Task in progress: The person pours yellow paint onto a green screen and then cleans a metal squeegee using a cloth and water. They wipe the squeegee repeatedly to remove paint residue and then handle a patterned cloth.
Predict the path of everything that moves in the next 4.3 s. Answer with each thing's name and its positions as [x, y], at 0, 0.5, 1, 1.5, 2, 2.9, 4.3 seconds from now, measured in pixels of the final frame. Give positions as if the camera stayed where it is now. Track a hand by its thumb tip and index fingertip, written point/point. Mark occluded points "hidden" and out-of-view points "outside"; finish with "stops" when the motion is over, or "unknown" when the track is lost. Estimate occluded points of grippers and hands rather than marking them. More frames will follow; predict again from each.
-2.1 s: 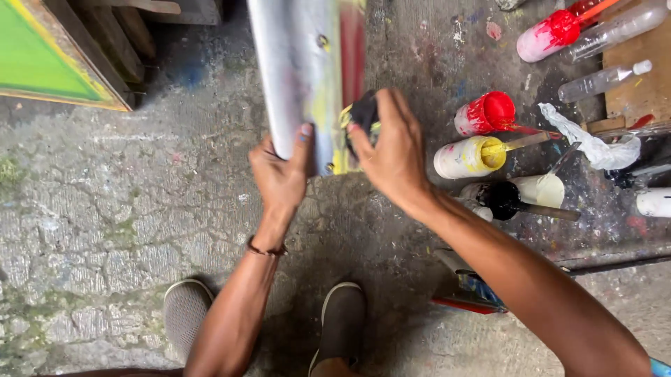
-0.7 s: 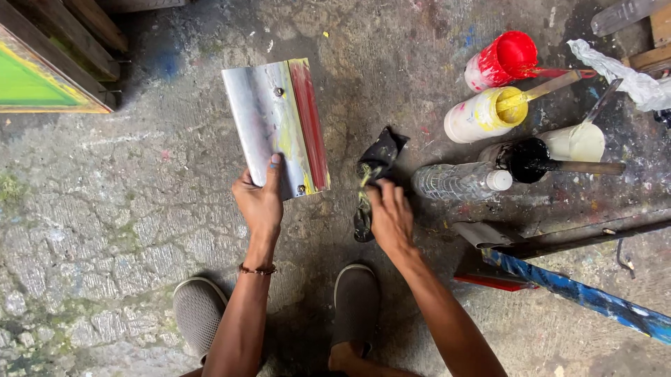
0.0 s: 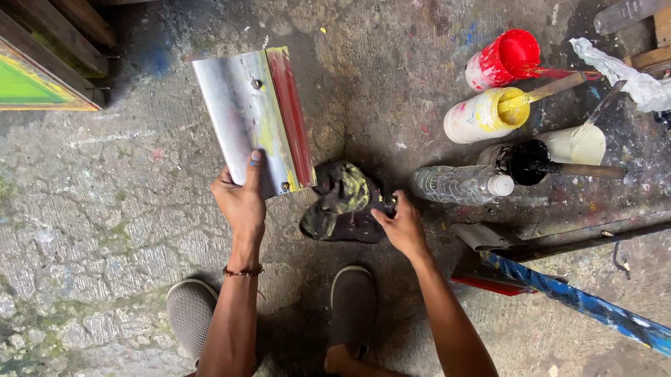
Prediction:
metal squeegee with red rubber blade: [255, 121] [268, 132] [287, 140] [323, 151] [329, 139] [322, 157] [322, 180]
black patterned cloth: [344, 202] [339, 193] [350, 177] [348, 170] [355, 169] [356, 129] [380, 141]
left hand: [261, 150]/[260, 177] [275, 154]/[272, 182] [281, 163]/[285, 192] [307, 182]/[308, 208] [312, 185]/[313, 198] [317, 185]/[313, 210] [316, 178]/[306, 200]
right hand: [376, 212]/[384, 200] [330, 227]/[329, 211] [341, 182]/[348, 179] [323, 172]/[323, 167] [327, 160]/[333, 160] [344, 129]/[351, 125] [363, 148]/[379, 147]

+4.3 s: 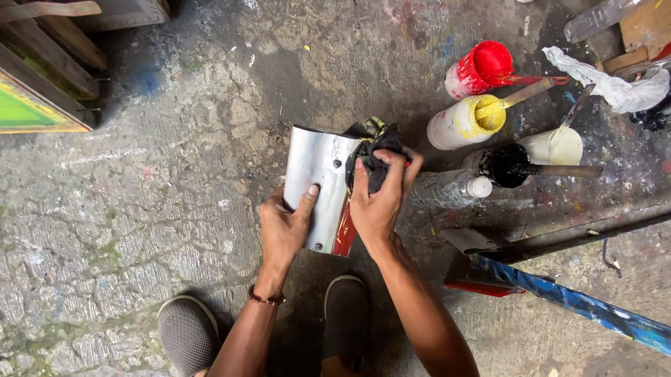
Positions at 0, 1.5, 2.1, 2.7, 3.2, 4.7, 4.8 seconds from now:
metal squeegee with red rubber blade: [325, 191] [327, 202] [292, 173] [329, 195] [262, 170] [336, 205] [340, 209]
black patterned cloth: [377, 149] [364, 121] [346, 202] [367, 127] [335, 205] [393, 146] [409, 131]
left hand: [319, 189]/[310, 211] [310, 196]/[307, 217] [288, 173]/[286, 194] [326, 199]/[314, 214] [257, 174]/[261, 189] [328, 208]/[321, 223] [329, 210]/[322, 225]
right hand: [362, 156]/[376, 154] [362, 116]/[379, 109] [342, 208]/[348, 202] [366, 123]/[378, 121] [320, 230]/[324, 222] [384, 141]/[405, 136] [407, 123]/[430, 121]

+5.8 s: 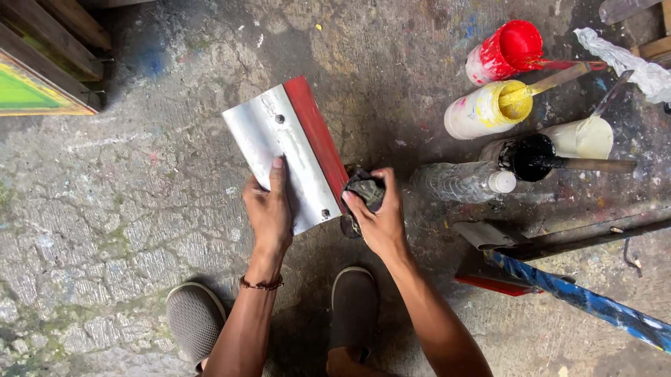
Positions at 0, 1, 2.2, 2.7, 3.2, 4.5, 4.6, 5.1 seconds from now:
metal squeegee with red rubber blade: [287, 155] [311, 172] [329, 197] [285, 162] [286, 165] [348, 196] [342, 195] [316, 170]
black patterned cloth: [363, 195] [377, 188] [397, 160] [370, 204] [365, 180] [384, 118] [380, 135] [348, 178]
left hand: [276, 161]/[282, 180] [288, 176]/[296, 194] [293, 196]/[300, 183] [274, 166]/[270, 164] [286, 170]/[280, 164] [342, 193]/[339, 209] [337, 189]/[336, 208] [306, 172]/[312, 192]
right hand: [345, 197]/[365, 182] [367, 195]/[390, 198] [382, 182]/[382, 178] [383, 180]/[391, 178] [357, 201]/[361, 174] [386, 129]/[395, 111] [375, 142]/[378, 128] [337, 180]/[337, 170]

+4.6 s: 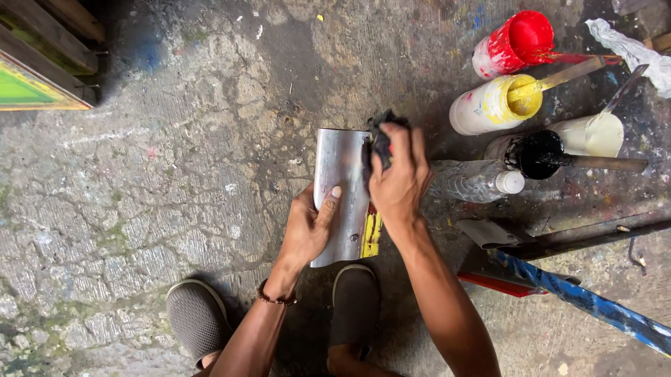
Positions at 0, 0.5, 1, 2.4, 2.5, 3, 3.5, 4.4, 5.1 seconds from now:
metal squeegee with red rubber blade: [346, 197] [320, 173] [277, 155] [244, 161] [248, 162] [277, 169] [300, 182] [308, 191] [245, 159]
black patterned cloth: [384, 136] [352, 179] [345, 234] [325, 209] [323, 209] [322, 220] [276, 213] [304, 210] [342, 208]
left hand: [341, 191]/[340, 210] [310, 175]/[316, 195] [255, 159]/[264, 176] [221, 163]/[232, 182] [225, 163]/[235, 183] [256, 165]/[265, 187] [282, 178]/[286, 204] [290, 187]/[294, 211] [226, 157]/[234, 181]
right hand: [378, 143]/[382, 129] [341, 182]/[340, 172] [357, 219]/[357, 212] [370, 183]/[376, 180] [361, 193]/[363, 189] [345, 205]/[340, 201] [335, 189]/[336, 179] [346, 181]/[357, 170] [372, 199]/[381, 197]

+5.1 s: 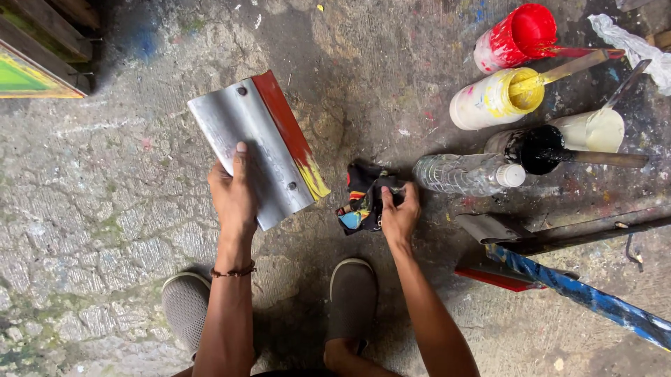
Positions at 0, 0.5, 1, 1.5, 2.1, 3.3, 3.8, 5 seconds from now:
metal squeegee with red rubber blade: [260, 149] [266, 151] [302, 168] [305, 172] [292, 168] [267, 159] [270, 156] [306, 167]
black patterned cloth: [367, 197] [358, 206] [358, 206] [358, 206] [358, 206] [349, 214] [343, 194] [403, 190]
clear plastic water bottle with white cap: [467, 174] [467, 174] [388, 166] [390, 177] [394, 189] [490, 179] stops
left hand: [241, 146]/[249, 171] [248, 145]/[258, 171] [286, 161]/[287, 186] [289, 165]/[287, 190] [275, 158]/[279, 183] [250, 150]/[256, 175] [254, 148]/[260, 173] [301, 156]/[295, 181]
right hand: [385, 192]/[395, 191] [404, 193]/[433, 198] [408, 189]/[408, 146] [410, 204]/[404, 160] [405, 218]/[422, 176] [401, 194]/[405, 178] [355, 208]/[362, 175] [404, 181]/[405, 173]

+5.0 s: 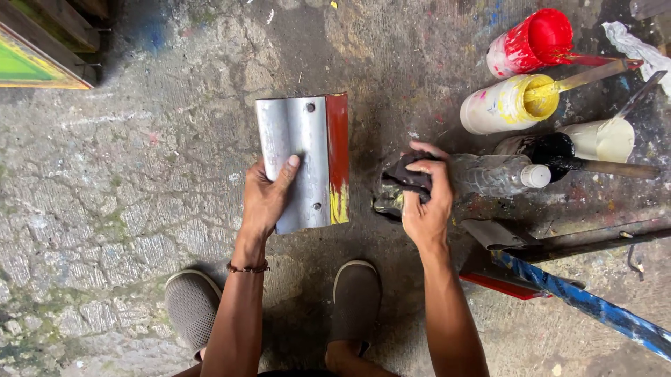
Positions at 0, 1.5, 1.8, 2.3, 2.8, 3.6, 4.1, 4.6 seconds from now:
metal squeegee with red rubber blade: [304, 162] [266, 148] [266, 150] [296, 163] [341, 186] [354, 182] [353, 189] [337, 178]
black patterned cloth: [404, 184] [355, 192] [357, 191] [399, 168] [392, 135] [430, 182] [424, 184] [357, 188]
left hand: [299, 151]/[293, 176] [253, 146]/[253, 163] [255, 148]/[255, 167] [293, 157]/[288, 178] [337, 185]/[327, 203] [347, 200]/[335, 199] [348, 201]/[335, 206] [317, 178]/[317, 204]
right hand: [402, 179]/[403, 171] [384, 214]/[382, 190] [362, 206]/[383, 160] [407, 179]/[420, 171] [379, 140]/[379, 129] [424, 170]/[435, 157] [432, 158]/[433, 153] [357, 181]/[356, 182]

